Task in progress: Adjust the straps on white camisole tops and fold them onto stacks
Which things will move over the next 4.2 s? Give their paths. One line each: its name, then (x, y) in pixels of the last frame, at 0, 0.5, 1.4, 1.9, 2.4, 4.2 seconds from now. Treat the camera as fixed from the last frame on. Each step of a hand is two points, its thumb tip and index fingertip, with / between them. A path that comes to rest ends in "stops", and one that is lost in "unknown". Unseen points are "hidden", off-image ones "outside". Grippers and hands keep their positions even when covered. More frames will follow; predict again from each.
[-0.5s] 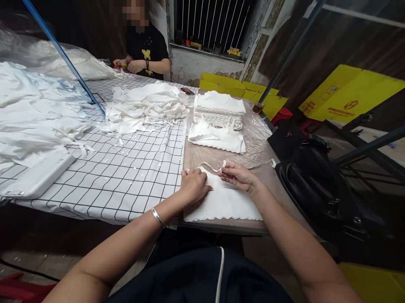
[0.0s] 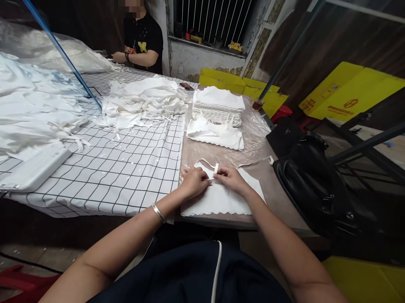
left hand: (211, 181)/(206, 184) (209, 182)/(206, 184) (208, 181)/(205, 183) (208, 179)/(205, 182) (207, 239)/(214, 209) (258, 132)/(264, 131)
right hand: (212, 176)/(215, 178) (212, 177)/(214, 179) (211, 178)/(214, 180) (208, 177)/(212, 179) (199, 144)/(199, 145) (214, 217)/(215, 192)

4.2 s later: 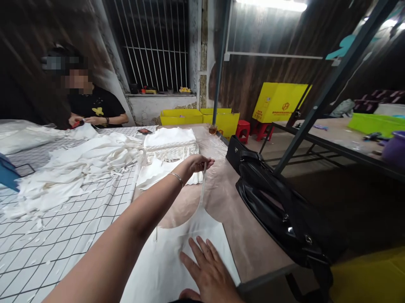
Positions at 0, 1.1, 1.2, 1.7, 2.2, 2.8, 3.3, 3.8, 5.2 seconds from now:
white scalloped camisole top: (177, 261) (185, 254) (187, 254) (191, 258) (192, 260) (185, 258) (189, 249) (188, 248) (195, 262)
left hand: (209, 160)/(212, 158) (202, 193)/(210, 186) (192, 199)/(197, 191) (197, 241)/(194, 231) (199, 237)/(197, 239) (200, 252)/(201, 233) outside/(217, 265) (121, 285)/(112, 302) (147, 170)/(147, 170)
right hand: (181, 296)/(178, 253) (199, 205)/(204, 204) (201, 200)/(207, 200) (198, 222)/(204, 219) (201, 232)/(205, 232) (197, 224)/(202, 218) (193, 187)/(194, 186) (223, 255)/(233, 261) (202, 167)/(204, 169)

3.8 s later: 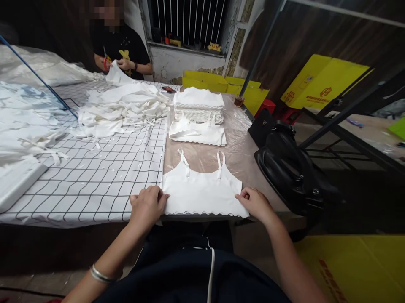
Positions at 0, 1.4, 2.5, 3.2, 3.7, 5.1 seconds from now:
white scalloped camisole top: (203, 194) (208, 203) (207, 200) (214, 186) (202, 111) (198, 134)
left hand: (165, 195)/(160, 203) (178, 127)/(176, 127) (170, 198)/(164, 203) (172, 165)/(162, 166) (174, 112)/(174, 109) (136, 52)/(138, 60)
right hand: (237, 199)/(244, 203) (225, 136)/(227, 138) (242, 205)/(249, 212) (248, 165)/(253, 169) (228, 119)/(232, 116) (221, 161)/(228, 159)

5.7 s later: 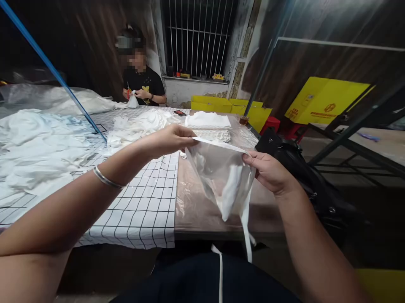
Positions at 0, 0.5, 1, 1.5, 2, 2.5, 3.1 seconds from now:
white scalloped camisole top: (223, 175) (212, 198) (209, 203) (216, 194) (245, 193) (224, 130) (208, 232)
left hand: (199, 141)/(198, 147) (183, 201)/(189, 203) (182, 209)/(190, 211) (249, 204)/(248, 208) (197, 172)/(197, 169) (180, 128)/(180, 123) (193, 211)/(192, 201)
right hand: (239, 157)/(233, 161) (235, 203)/(236, 201) (200, 195)/(207, 191) (243, 210)/(246, 197) (302, 180)/(307, 179) (265, 136)/(275, 134) (243, 220)/(241, 206)

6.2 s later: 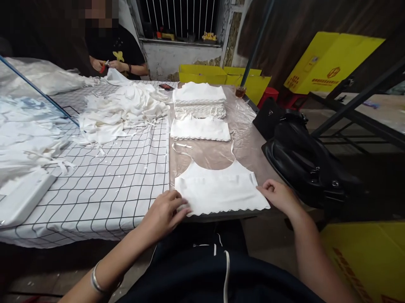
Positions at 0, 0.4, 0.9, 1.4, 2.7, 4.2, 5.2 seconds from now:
white scalloped camisole top: (220, 192) (213, 192) (222, 194) (222, 193) (213, 199) (216, 197) (212, 196)
left hand: (186, 204)/(186, 203) (207, 204)/(209, 190) (196, 156)/(194, 159) (190, 109)/(191, 106) (198, 189)/(196, 187) (202, 200)/(203, 188) (228, 153)/(233, 154)
right hand: (257, 187)/(266, 193) (197, 150)/(201, 153) (191, 182)/(191, 182) (191, 182)/(190, 182) (203, 165)/(208, 166) (197, 168)/(198, 166) (226, 192)/(225, 191)

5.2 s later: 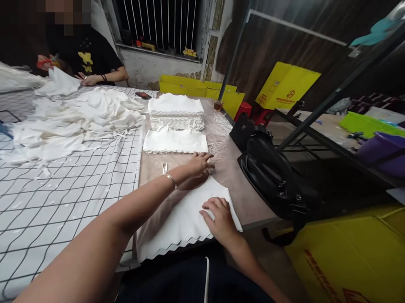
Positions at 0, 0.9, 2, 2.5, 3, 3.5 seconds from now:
left hand: (205, 167)/(210, 168) (210, 133)/(214, 132) (208, 192)/(203, 191) (205, 203)/(201, 195) (206, 198)/(203, 199) (205, 198)/(203, 200)
right hand: (203, 211)/(202, 210) (200, 212)/(201, 210) (231, 168)/(233, 169) (208, 186)/(212, 186) (206, 194)/(211, 194) (207, 194)/(210, 195)

